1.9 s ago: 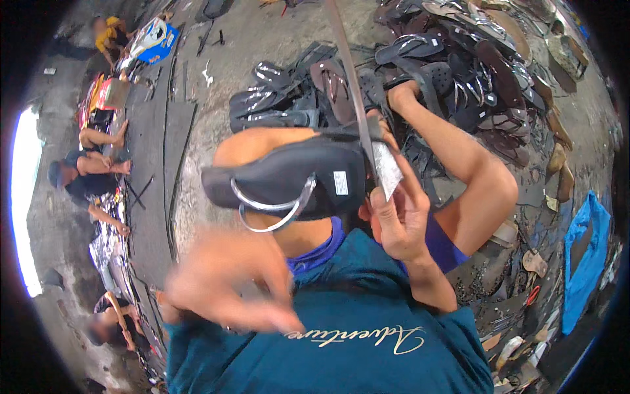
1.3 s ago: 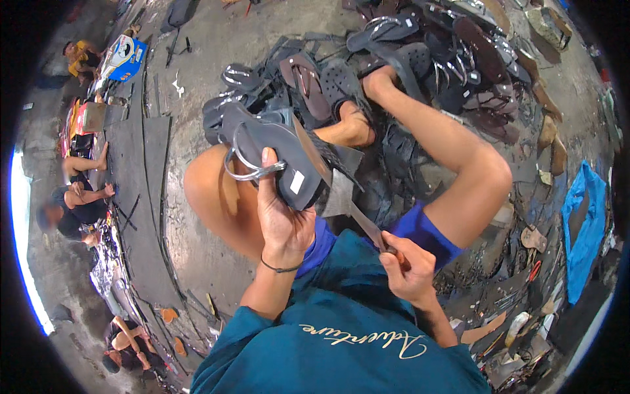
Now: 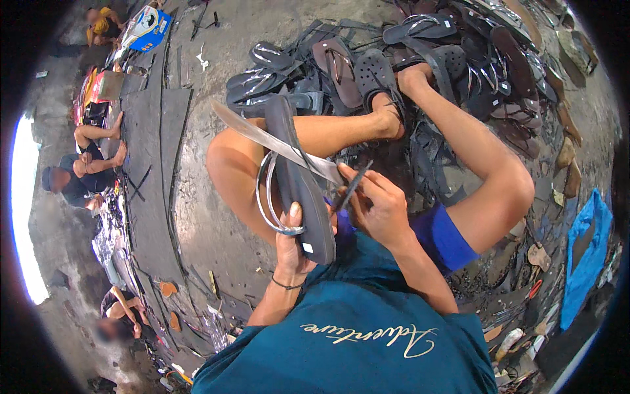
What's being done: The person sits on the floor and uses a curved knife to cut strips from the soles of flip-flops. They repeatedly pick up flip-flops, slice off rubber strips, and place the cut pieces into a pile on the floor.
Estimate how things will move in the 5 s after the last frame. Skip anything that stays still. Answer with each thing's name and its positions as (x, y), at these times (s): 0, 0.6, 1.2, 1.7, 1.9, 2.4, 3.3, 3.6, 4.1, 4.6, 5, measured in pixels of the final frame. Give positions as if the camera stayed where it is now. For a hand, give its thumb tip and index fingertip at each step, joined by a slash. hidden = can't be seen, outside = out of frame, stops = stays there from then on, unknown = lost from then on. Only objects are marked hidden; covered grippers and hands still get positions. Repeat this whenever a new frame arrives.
curved knife with orange handle: (300, 158) (390, 156) (333, 213) (303, 211) (282, 203) (309, 124) (360, 219) (340, 209) (333, 189) (309, 103) (367, 129)
black flip-flop with silver straps: (297, 182) (312, 213) (289, 248) (316, 259) (305, 252) (302, 153) (304, 168) (299, 167) (304, 172) (310, 182) (341, 152)
left hand: (286, 202)/(318, 204) (304, 162)/(306, 150) (277, 202)/(296, 198) (334, 236)/(334, 211) (343, 236)/(343, 207) (288, 147)/(321, 121) (303, 173)/(327, 173) (302, 187)/(317, 184) (307, 186)/(326, 183) (318, 201)/(339, 207) (348, 169)/(357, 166)
right hand: (347, 192)/(342, 168) (387, 179)/(393, 151) (389, 244)/(393, 219) (379, 226)/(370, 204) (357, 219)/(333, 190) (381, 204)/(391, 154) (403, 272)/(409, 254) (381, 248)/(388, 228) (381, 232)/(384, 210) (340, 141)/(347, 123) (373, 186)/(377, 187)

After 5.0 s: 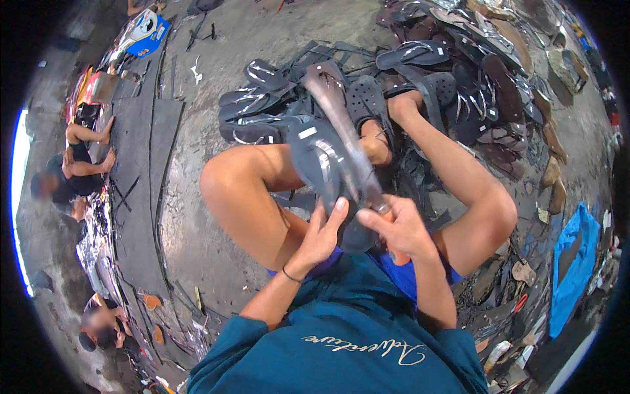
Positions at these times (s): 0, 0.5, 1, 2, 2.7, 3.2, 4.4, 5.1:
curved knife with orange handle: (358, 158) (523, 120) (518, 117) (498, 97) (472, 106) (488, 246) (472, 255) (495, 249)
brown flip-flop: (325, 87) (330, 96) (323, 59) (363, 150) (365, 105) (322, 122) (335, 140) (333, 144)
left hand: (339, 196)/(348, 192) (319, 72)/(304, 74) (314, 25)/(308, 26) (375, 174)/(371, 158) (377, 108)/(378, 113) (321, 123)/(329, 122) (340, 152)/(344, 143) (325, 149)/(338, 144)
right hand: (363, 213)/(366, 213) (519, 122)/(505, 108) (505, 136)/(499, 129) (479, 102)/(460, 118) (443, 135)/(434, 130) (486, 253)/(479, 250) (460, 263)/(472, 258) (487, 251)/(498, 248)

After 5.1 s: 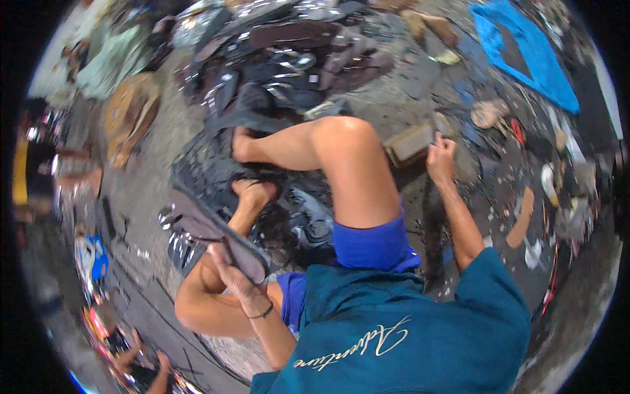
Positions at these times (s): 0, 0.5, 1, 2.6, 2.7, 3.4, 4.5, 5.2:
curved knife with orange handle: (437, 136) (427, 136) (298, 257) (190, 269) (187, 268) (160, 246) (238, 262) (197, 286)
brown flip-flop: (219, 234) (207, 248) (195, 264) (205, 282) (203, 280) (208, 285) (225, 320) (243, 329)
left hand: (207, 250)/(218, 233) (204, 250)/(218, 236) (187, 263)/(196, 250) (208, 290)/(221, 277) (206, 289)/(220, 276) (211, 297)/(233, 286) (170, 306)/(176, 293) (198, 310)/(192, 295)
right hand: (432, 147)/(439, 133) (425, 185)/(419, 158) (336, 274)/(326, 258) (241, 263)/(220, 253) (236, 261)/(216, 251) (193, 237)/(180, 230) (284, 268)/(269, 255) (233, 283)/(224, 271)

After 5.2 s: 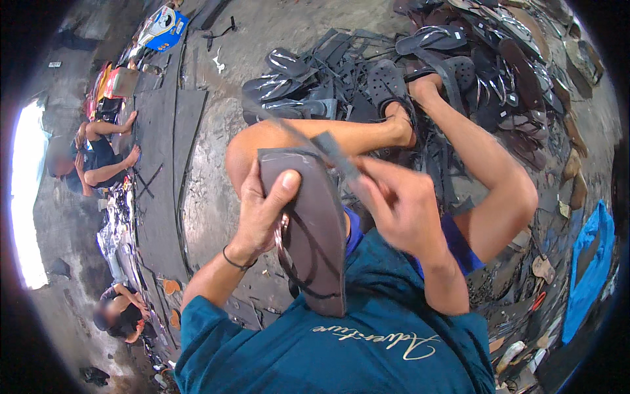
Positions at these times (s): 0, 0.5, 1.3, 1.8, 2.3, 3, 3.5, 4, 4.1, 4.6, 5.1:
curved knife with orange handle: (310, 146) (362, 254) (324, 226) (369, 125) (377, 140) (337, 163) (337, 182) (298, 99) (296, 93) (379, 105) (359, 220)
brown flip-flop: (310, 231) (310, 256) (334, 269) (304, 194) (337, 136) (315, 161) (312, 174) (309, 171) (309, 169) (352, 213) (293, 230)
left hand: (291, 171)/(283, 146) (314, 237)/(311, 197) (356, 271)/(358, 244) (317, 337)/(344, 274) (340, 145)/(357, 141) (323, 204)/(327, 191) (304, 214)/(327, 213) (303, 211)/(330, 208) (305, 215)/(329, 207) (342, 212)/(338, 180) (284, 168)/(298, 165)
right hand: (358, 183)/(358, 164) (412, 280)/(414, 259) (387, 264)/(387, 242) (401, 207)/(386, 173) (403, 218)/(413, 192) (369, 203)/(374, 187) (373, 215)/(375, 201) (329, 135)/(332, 117) (325, 124)/(328, 108) (362, 141)/(360, 139) (394, 253)/(399, 234)

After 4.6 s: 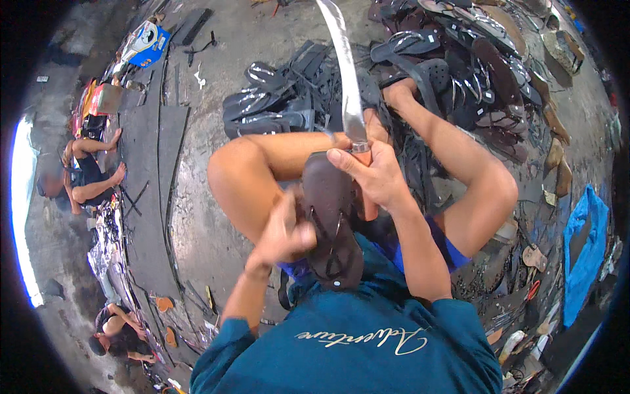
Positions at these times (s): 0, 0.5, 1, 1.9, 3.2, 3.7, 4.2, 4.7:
curved knife with orange handle: (352, 113) (340, 225) (331, 216) (270, 146) (362, 168) (539, 109) (478, 116) (477, 90)
brown flip-flop: (332, 219) (275, 237) (292, 244) (288, 201) (310, 171) hidden hidden hidden
black flip-flop with silver straps: (264, 74) (264, 74) (264, 74) (264, 74) (264, 74) (264, 74) (268, 78) (327, 152)
left hand: (321, 218)/(317, 188) (263, 178)/(277, 175) (305, 219)/(314, 210) (331, 201)/(315, 158) (335, 175)/(346, 169) (335, 83)/(327, 78) (283, 83)/(285, 70) (299, 80)/(312, 92)
right hand: (337, 148)/(335, 147) (377, 254)/(380, 236) (395, 246)/(397, 219) (378, 193)/(351, 159) (391, 209)/(395, 192) (535, 104)/(507, 92) (464, 132)/(457, 125) (462, 103)/(441, 107)

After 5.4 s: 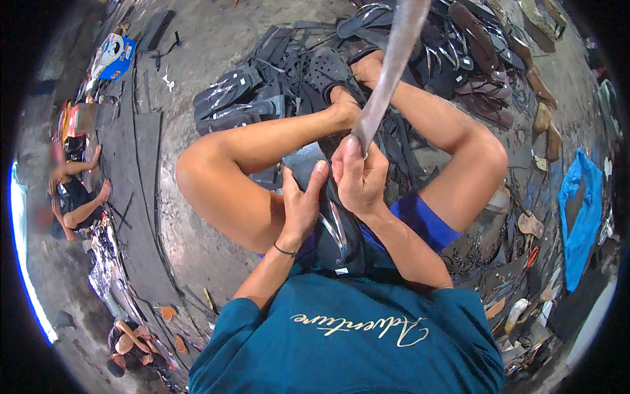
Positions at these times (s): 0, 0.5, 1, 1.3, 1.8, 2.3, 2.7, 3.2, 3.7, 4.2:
curved knife with orange handle: (377, 103) (381, 161) (343, 263) (326, 243) (250, 140) (320, 196) (309, 210) (342, 129) (327, 52) (349, 193)
black flip-flop with silver straps: (330, 212) (302, 196) (275, 229) (283, 227) (287, 229) (228, 221) (255, 241) (223, 182) (266, 86) (252, 132)
left hand: (322, 163)/(311, 157) (268, 142)/(273, 139) (221, 153)/(244, 154) (236, 157)/(257, 160) (251, 162)/(263, 151) (224, 177)/(231, 150) (276, 222)/(282, 193) (280, 173)/(253, 131) (240, 85)/(280, 69) (257, 132)/(283, 120)
right hand: (346, 139)/(339, 146) (394, 191)/(386, 183) (392, 281)/(389, 261) (366, 266)/(366, 244) (303, 178)/(302, 155) (370, 223)/(372, 200) (382, 233)/(380, 205) (357, 157)/(337, 101) (367, 151)/(372, 107) (383, 230)/(391, 206)

